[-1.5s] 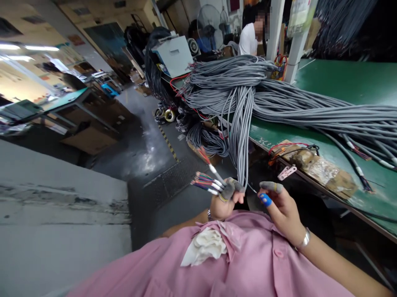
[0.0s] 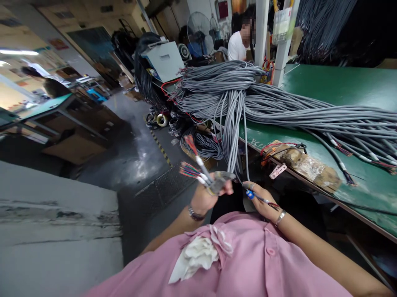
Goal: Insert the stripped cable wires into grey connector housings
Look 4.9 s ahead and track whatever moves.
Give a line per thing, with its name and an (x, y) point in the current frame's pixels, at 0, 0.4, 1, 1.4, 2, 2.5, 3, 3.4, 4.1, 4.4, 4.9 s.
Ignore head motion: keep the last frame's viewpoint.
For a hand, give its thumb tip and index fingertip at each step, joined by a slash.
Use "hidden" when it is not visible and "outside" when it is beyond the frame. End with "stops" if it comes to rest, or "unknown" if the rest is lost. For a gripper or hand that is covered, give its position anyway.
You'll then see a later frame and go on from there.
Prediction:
bunch of grey cables with stripped ends: (209, 183) (243, 183) (248, 193) (244, 185) (250, 184) (244, 177) (249, 182) (249, 184) (251, 188) (248, 184) (246, 184)
grey cable with coloured wires: (249, 188) (250, 183) (262, 197) (259, 191) (262, 190) (258, 183) (262, 187) (262, 188) (261, 194) (262, 190) (261, 188)
left hand: (221, 182)/(229, 179) (265, 191)/(260, 190) (266, 205)/(260, 205) (262, 189)/(260, 202) (267, 190)/(263, 193) (261, 179)/(260, 188) (266, 187)/(261, 194) (265, 188)/(261, 195) (266, 199)/(260, 203) (264, 191)/(260, 198) (263, 187)/(261, 196)
right hand: (250, 194)/(244, 186) (249, 196)/(246, 197) (263, 192)/(264, 194) (264, 187)/(264, 191) (263, 182)/(265, 185) (266, 184)/(268, 187) (265, 182)/(264, 183) (267, 182)/(270, 185) (262, 190)/(262, 190) (265, 184)/(264, 181) (268, 184)/(265, 185)

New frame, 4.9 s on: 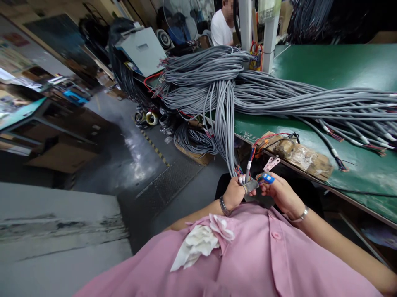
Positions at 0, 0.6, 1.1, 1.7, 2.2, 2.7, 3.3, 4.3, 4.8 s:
bunch of grey cables with stripped ends: (241, 180) (241, 180) (243, 181) (242, 180) (248, 165) (250, 169) (245, 173) stops
left hand: (257, 182)/(256, 190) (256, 184)/(253, 191) (259, 189)/(253, 195) (259, 184)/(255, 191) (263, 177)/(260, 180) (264, 182)/(258, 184) (263, 177)/(260, 184) (263, 177)/(260, 189) (260, 175)/(260, 184)
right hand: (263, 178)/(260, 179) (264, 184)/(262, 182) (256, 181)/(259, 175) (278, 175)/(270, 181) (280, 158)/(269, 166) (283, 157)/(270, 166) (279, 160)/(270, 166) (285, 156)/(271, 165) (280, 158)/(268, 164)

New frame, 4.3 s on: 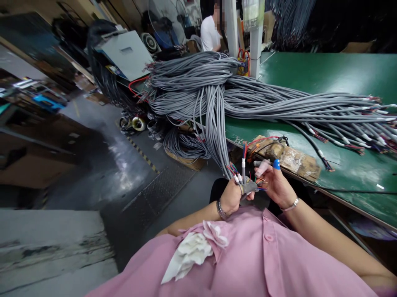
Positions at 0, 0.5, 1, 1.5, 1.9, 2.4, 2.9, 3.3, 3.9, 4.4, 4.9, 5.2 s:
bunch of grey cables with stripped ends: (238, 180) (236, 180) (238, 180) (235, 183) (237, 182) (238, 182) (236, 186) (241, 189) (237, 187) (240, 186) (237, 187) (235, 184)
left hand: (255, 183)/(253, 195) (253, 181)/(253, 190) (254, 181)/(253, 187) (251, 183)/(253, 191) (253, 180)/(254, 188) (254, 182)/(253, 186) (251, 186)/(251, 189) (259, 194)/(256, 199) (253, 187)/(253, 194) (257, 191)/(254, 197) (254, 188)/(252, 197) (252, 186)/(252, 195)
right hand: (276, 160)/(263, 169) (271, 162)/(260, 168) (271, 160)/(260, 166) (271, 163)/(261, 169) (269, 164)/(260, 172) (271, 160)/(261, 166) (267, 178)/(257, 183) (254, 186)/(255, 188) (262, 181)/(260, 184) (257, 187)/(253, 184) (255, 186)/(256, 187) (257, 186)/(257, 186)

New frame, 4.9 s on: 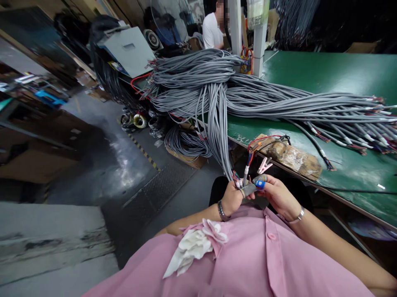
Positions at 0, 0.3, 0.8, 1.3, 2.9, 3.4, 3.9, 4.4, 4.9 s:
bunch of grey cables with stripped ends: (239, 184) (237, 181) (242, 185) (236, 178) (242, 174) (242, 175) (247, 186) (239, 184) (241, 174)
left hand: (256, 186)/(254, 195) (254, 183)/(253, 193) (259, 192)/(254, 199) (254, 180)/(252, 192) (259, 177)/(257, 188) (259, 179)/(256, 192) (264, 196)/(258, 201) (257, 187)/(255, 194) (259, 177)/(255, 188)
right hand: (257, 183)/(258, 185) (259, 183)/(259, 183) (256, 185)/(257, 187) (270, 171)/(265, 178) (272, 163)/(256, 169) (276, 161)/(261, 171) (258, 187)/(258, 187) (264, 180)/(262, 183) (272, 160)/(262, 169)

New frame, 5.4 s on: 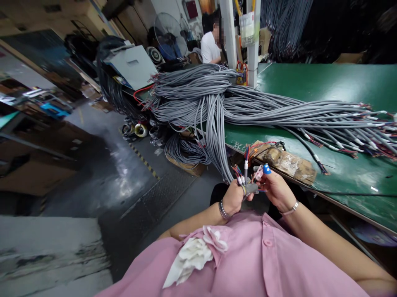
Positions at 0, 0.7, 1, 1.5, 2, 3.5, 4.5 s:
bunch of grey cables with stripped ends: (241, 181) (235, 184) (237, 181) (237, 185) (243, 195) (233, 187) (235, 191)
grey cable with coloured wires: (255, 186) (251, 184) (252, 183) (251, 186) (253, 198) (247, 188) (248, 192)
left hand: (258, 183)/(253, 193) (250, 183)/(250, 190) (252, 180)/(251, 190) (252, 185)/(250, 192) (259, 202)/(254, 207) (247, 187)/(250, 197) (251, 192)/(250, 202)
right hand: (265, 167)/(260, 176) (264, 170)/(260, 175) (267, 168)/(260, 175) (269, 170)/(259, 179) (253, 192)/(253, 194) (257, 188)/(259, 191) (267, 174)/(266, 176)

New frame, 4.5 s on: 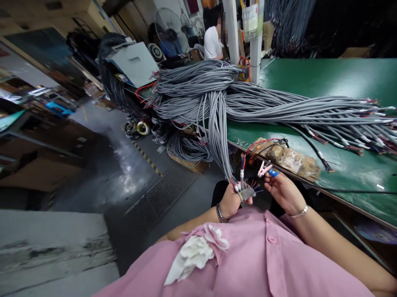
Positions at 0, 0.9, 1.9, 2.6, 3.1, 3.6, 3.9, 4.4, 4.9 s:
bunch of grey cables with stripped ends: (238, 187) (242, 178) (240, 178) (238, 179) (240, 177) (238, 181) stops
grey cable with coloured wires: (251, 189) (257, 183) (255, 181) (254, 182) (255, 179) (253, 182) (254, 179) (255, 178) (253, 182)
left hand: (254, 189)/(253, 198) (259, 181)/(258, 191) (256, 180)/(256, 187) (255, 181)/(256, 188) (256, 178)/(257, 186) (254, 182)/(254, 189) (255, 179)/(256, 187) (255, 178)/(257, 187) (254, 180)/(254, 190)
right hand: (270, 171)/(269, 173) (275, 161)/(262, 170) (269, 166)/(262, 169) (271, 164)/(262, 170) (270, 164)/(263, 169) (274, 163)/(262, 168) (269, 166)/(262, 170) (273, 164)/(263, 170) (277, 162)/(263, 169)

